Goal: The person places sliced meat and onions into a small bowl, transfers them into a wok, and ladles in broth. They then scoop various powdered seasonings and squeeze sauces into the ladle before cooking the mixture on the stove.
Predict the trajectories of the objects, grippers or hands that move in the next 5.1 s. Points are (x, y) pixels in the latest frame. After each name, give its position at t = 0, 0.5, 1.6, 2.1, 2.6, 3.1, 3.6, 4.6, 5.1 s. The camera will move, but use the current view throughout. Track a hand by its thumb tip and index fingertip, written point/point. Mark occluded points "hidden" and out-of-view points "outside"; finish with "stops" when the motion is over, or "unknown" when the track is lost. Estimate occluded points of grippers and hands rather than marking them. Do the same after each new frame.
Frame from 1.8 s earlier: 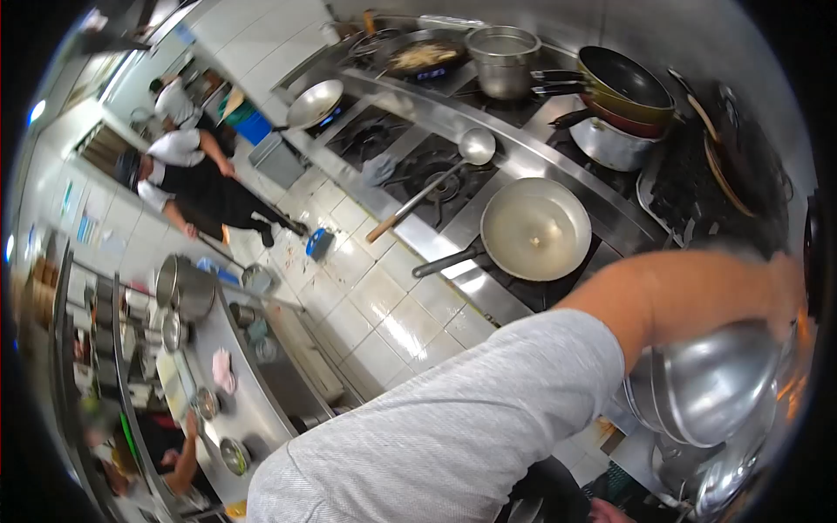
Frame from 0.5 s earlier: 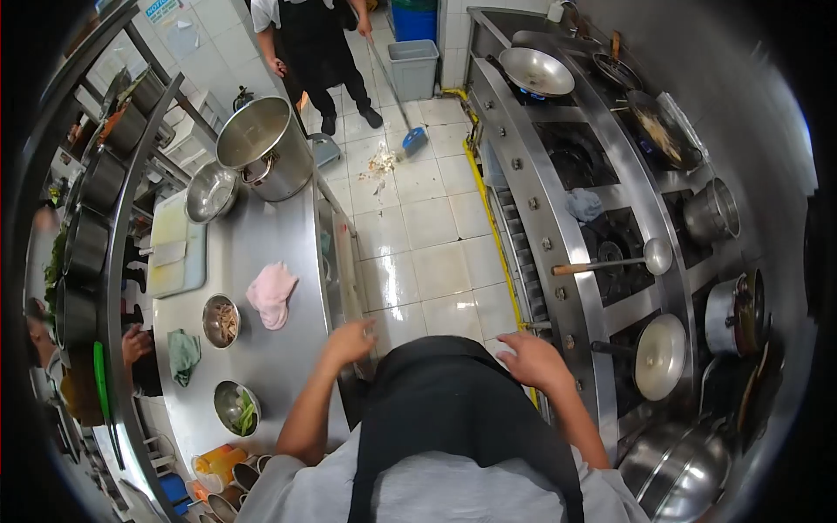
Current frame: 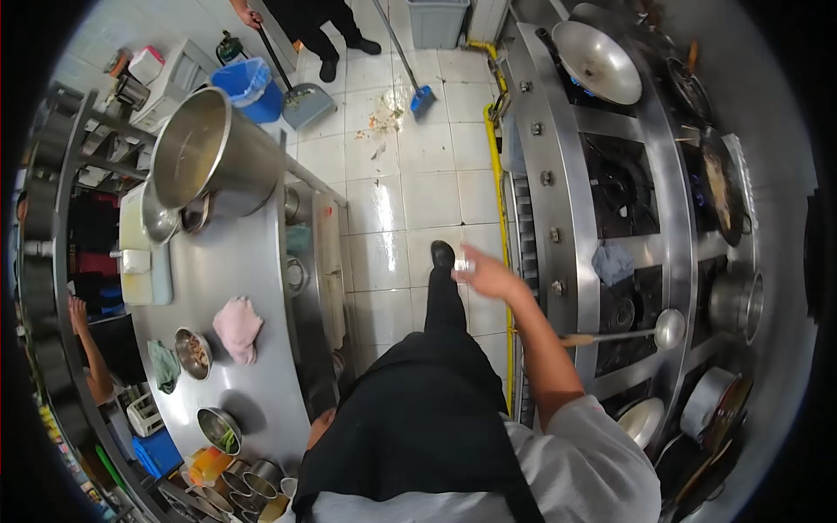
small steel bowl of green vegetables: (220, 430) (220, 430) (220, 430) (220, 430) (220, 430) (220, 430) (220, 430) (199, 400) (201, 400)
left hand: (334, 407)/(335, 404) (344, 391)/(349, 395) (363, 388)/(368, 391) (365, 389)/(368, 392) (368, 382)/(366, 383) (238, 340)/(218, 340) (237, 442)/(254, 435) (210, 375)/(225, 369) (193, 397)/(190, 401)
right hand: (454, 276)/(463, 243) (520, 77)/(520, 91) (526, 88)/(523, 93) (525, 89)/(522, 92) (494, 148)/(489, 155) (441, 245)/(440, 244) (456, 214)/(458, 220) (474, 287)/(472, 294) (477, 266)/(478, 272)

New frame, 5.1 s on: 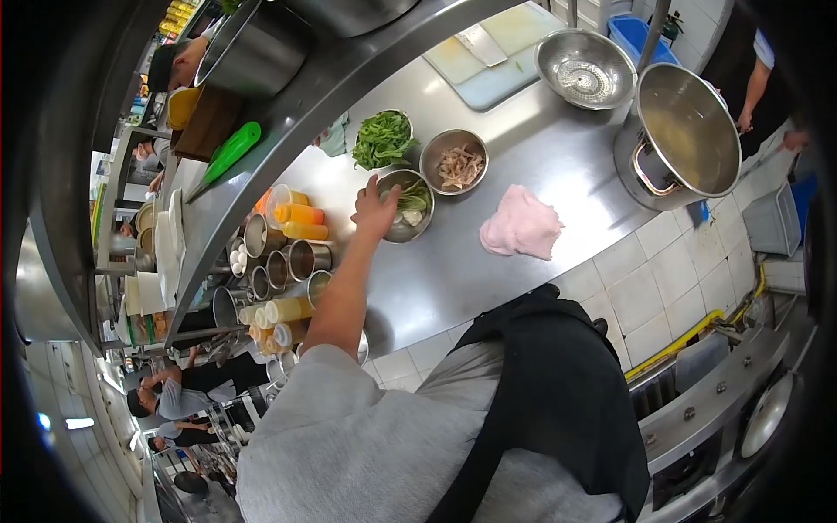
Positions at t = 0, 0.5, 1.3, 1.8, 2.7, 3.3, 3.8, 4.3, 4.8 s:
long steel ladle with wooden handle: (589, 510) (589, 510) (589, 510) (589, 510) (589, 510) outside outside (637, 507) (652, 496)
small steel bowl for sliced meat: (454, 162) (454, 162) (583, 240) (694, 347) (696, 357) (713, 390) (737, 416) (745, 436) (731, 442)
small steel bowl of green vegetables: (403, 205) (409, 255) stops
left hand: (395, 189)/(378, 181) (377, 225)/(378, 202) (553, 238)/(563, 196) (674, 343)/(696, 304) (685, 352)/(694, 334) (715, 385)/(714, 382) (746, 405)/(743, 405) (758, 422)/(753, 426) (745, 434)/(737, 440)
right hand: (628, 400)/(622, 402) (623, 404)/(618, 405) (594, 418)/(595, 418) (686, 362)/(704, 340) (647, 441)/(649, 437) (563, 496)/(582, 478) outside (648, 468)/(643, 462) (666, 467)/(654, 464)

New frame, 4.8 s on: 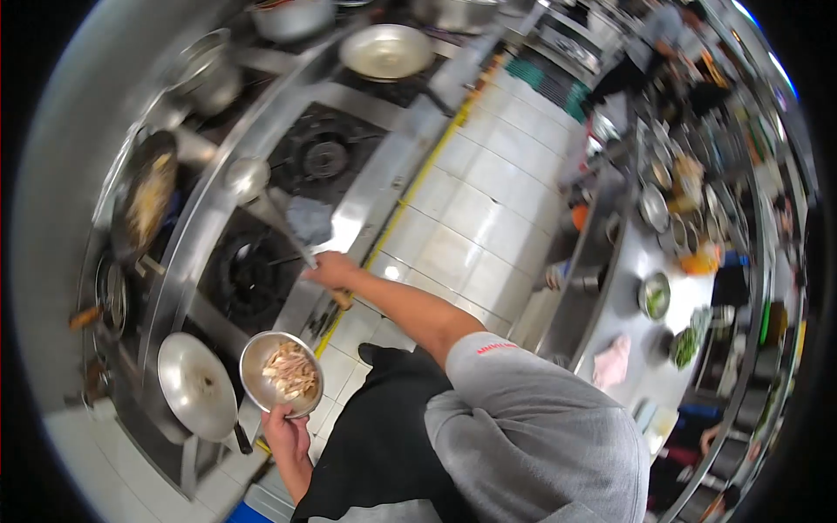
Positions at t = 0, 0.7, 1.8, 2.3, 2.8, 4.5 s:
small steel bowl for sliced meat: (281, 374) (443, 256) (696, 392) (712, 456) (713, 463) (716, 456)
handful of red onion slices: hidden hidden hidden hidden (737, 470) (711, 459)
left hand: (286, 403)/(280, 386) (432, 271)/(434, 257) (714, 368)/(702, 377) (727, 438)/(712, 443) (729, 445)/(713, 452) (731, 437)/(714, 447)
right hand: (307, 276)/(320, 266) (461, 297)/(421, 226) (728, 463)/(730, 452) (726, 461)/(726, 451) (738, 470)/(741, 466) unknown

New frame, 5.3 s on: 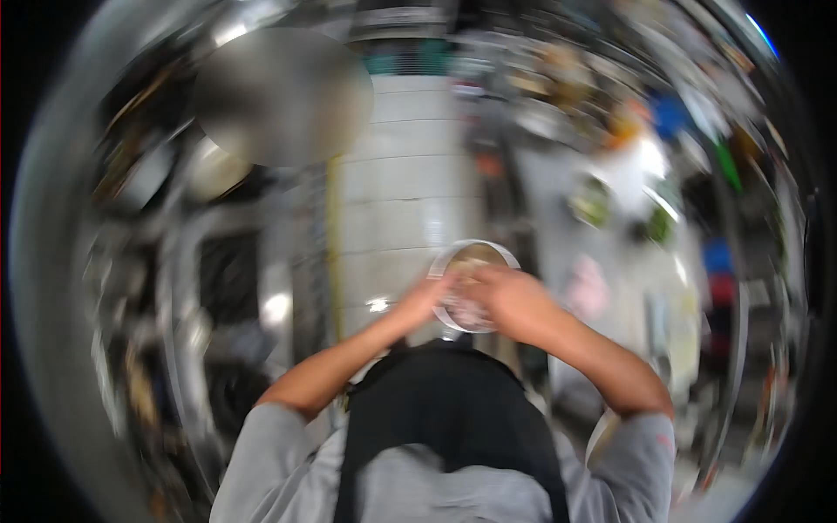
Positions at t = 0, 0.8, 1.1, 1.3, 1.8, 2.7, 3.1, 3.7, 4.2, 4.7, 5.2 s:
long steel ladle with wooden handle: hidden (249, 367) (227, 351) (240, 339) (218, 382) (134, 396) (130, 400) (151, 461) (271, 496) (275, 488) (271, 501)
small steel bowl for sliced meat: (473, 286) (341, 469) (332, 486) (316, 496) (271, 501) outside outside outside outside outside outside
handful of red onion slices: hidden (357, 465) (348, 482) (332, 492) (282, 503) outside outside outside outside outside hidden
handful of pale yellow slices: hidden (334, 464) (327, 482) (311, 489) (265, 500) outside outside outside outside outside hidden
left hand: (454, 272)/(465, 273) (339, 489)/(340, 476) (337, 506)/(339, 490) (317, 514)/(320, 497) (275, 518)/(273, 505) outside outside outside outside outside outside
right hand: (488, 306)/(474, 295) (304, 373)/(320, 385) (239, 355)/(246, 368) (273, 359)/(275, 353) (261, 424)/(258, 413) (146, 411)/(151, 413) (136, 412)/(139, 416) (154, 466)/(163, 476) (273, 503)/(279, 500) (290, 497)/(290, 492) (292, 512)/(287, 506)

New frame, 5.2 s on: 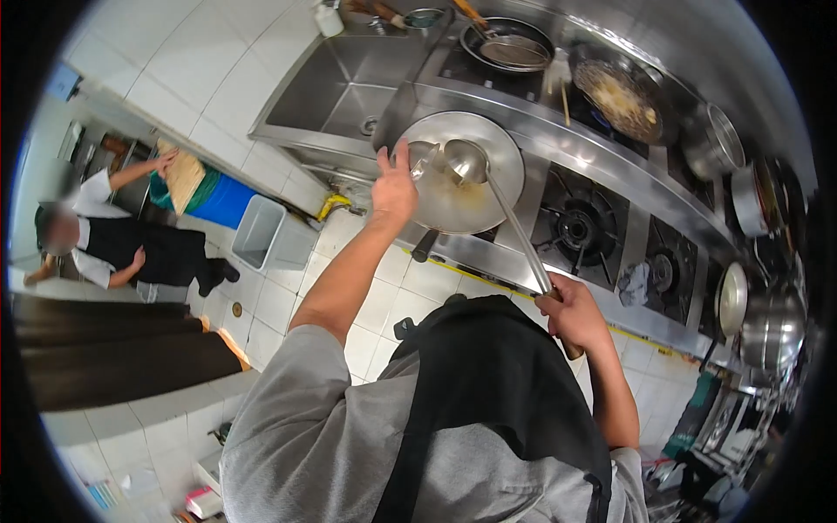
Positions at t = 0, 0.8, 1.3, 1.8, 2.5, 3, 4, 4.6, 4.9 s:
long steel ladle with wooden handle: (518, 235) (506, 232) (464, 264) (456, 215) (458, 247) (451, 216) (331, 55) (318, 38) (309, 28)
small steel bowl for sliced meat: (418, 167) (399, 123) (327, 127) (370, 144) (392, 122) stops
silver wok with black handle: (462, 173) (462, 173) (462, 173) (462, 173) (462, 173) (447, 183) (319, 79) (298, 86) (303, 84)
left hand: (408, 182)/(400, 140) (377, 144)/(361, 117) (315, 137)/(311, 131) (356, 126)/(358, 117) (428, 227)/(440, 248) (415, 250)/(407, 250) (287, 125)/(279, 130) (270, 127)/(267, 129) (272, 122)/(270, 125)
right hand: (541, 302)/(537, 286) (524, 291)/(530, 261) (484, 347)/(496, 315) (436, 279)/(459, 258) (440, 313)/(464, 294) (439, 301)/(459, 279) (319, 95)/(328, 90) (311, 52)/(315, 55) (307, 39)/(308, 43)

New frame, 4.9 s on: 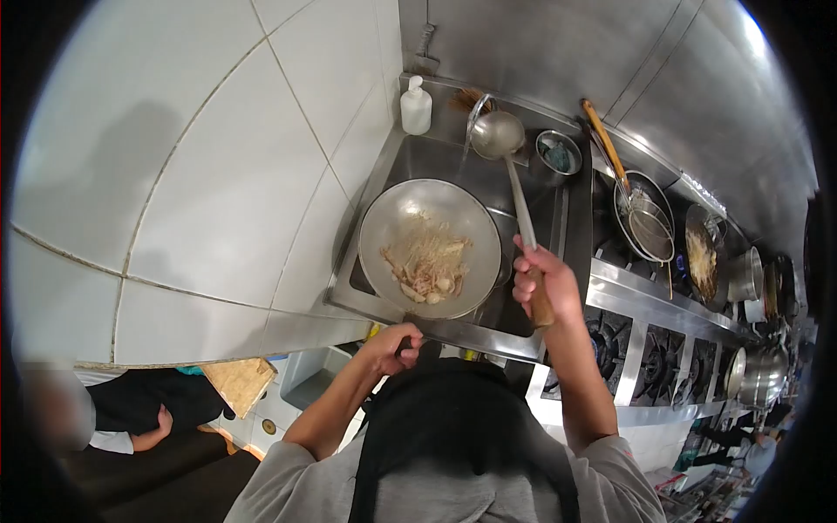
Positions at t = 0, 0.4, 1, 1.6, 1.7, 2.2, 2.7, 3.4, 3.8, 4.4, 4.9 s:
long steel ladle with wooden handle: (521, 212) (514, 214) (511, 225) (500, 258) (493, 266) (501, 230) (508, 227) (513, 220) (518, 199) (513, 217) (508, 255)
silver wok with black handle: (430, 248) (444, 238) (442, 239) (435, 233) (432, 236) (419, 254) (421, 270) (425, 264) (422, 264) (424, 250) (428, 231)
left hand: (418, 334)/(414, 337) (433, 320)/(430, 322) (433, 314)/(429, 318) (425, 312)/(420, 315) (421, 315)/(417, 317) (409, 337)/(406, 339) (405, 354)/(403, 357) (411, 347)/(406, 350) (408, 347)/(405, 351) (410, 334)/(404, 338) (416, 309)/(412, 311)
right hand: (531, 247)/(518, 243) (537, 224)/(517, 226) (534, 236)/(513, 237) (516, 300)/(505, 290) (507, 314)/(501, 302) (523, 254)/(504, 250) (530, 242)/(512, 242) (536, 231)/(519, 234) (547, 209)/(527, 211) (544, 234)/(521, 234) (533, 313)/(520, 296)

